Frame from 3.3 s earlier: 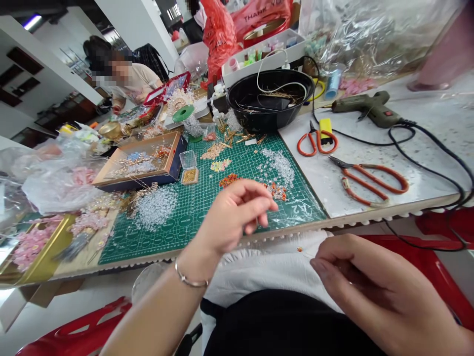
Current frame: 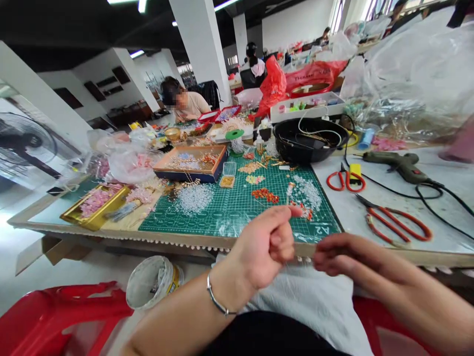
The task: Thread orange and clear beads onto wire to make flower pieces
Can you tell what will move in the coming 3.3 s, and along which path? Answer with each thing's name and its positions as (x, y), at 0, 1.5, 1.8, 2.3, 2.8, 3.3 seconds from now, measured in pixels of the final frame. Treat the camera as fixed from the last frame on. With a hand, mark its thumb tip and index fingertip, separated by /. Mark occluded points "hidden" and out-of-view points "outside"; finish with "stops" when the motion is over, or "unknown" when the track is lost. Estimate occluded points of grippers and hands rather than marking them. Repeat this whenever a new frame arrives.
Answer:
thin wire with orange bead: (300, 259) (297, 229) (316, 272) (322, 268) (327, 264) (328, 245)
left hand: (297, 214)/(304, 221) (300, 243)/(304, 258) (320, 296)/(319, 307) (311, 258)/(310, 260) (291, 185)/(290, 191) (319, 218)/(315, 219)
right hand: (331, 258)/(316, 251) (335, 274)/(320, 259) (341, 261)/(329, 264) (310, 254)/(323, 282) (330, 252)/(338, 277) (345, 246)/(355, 266)

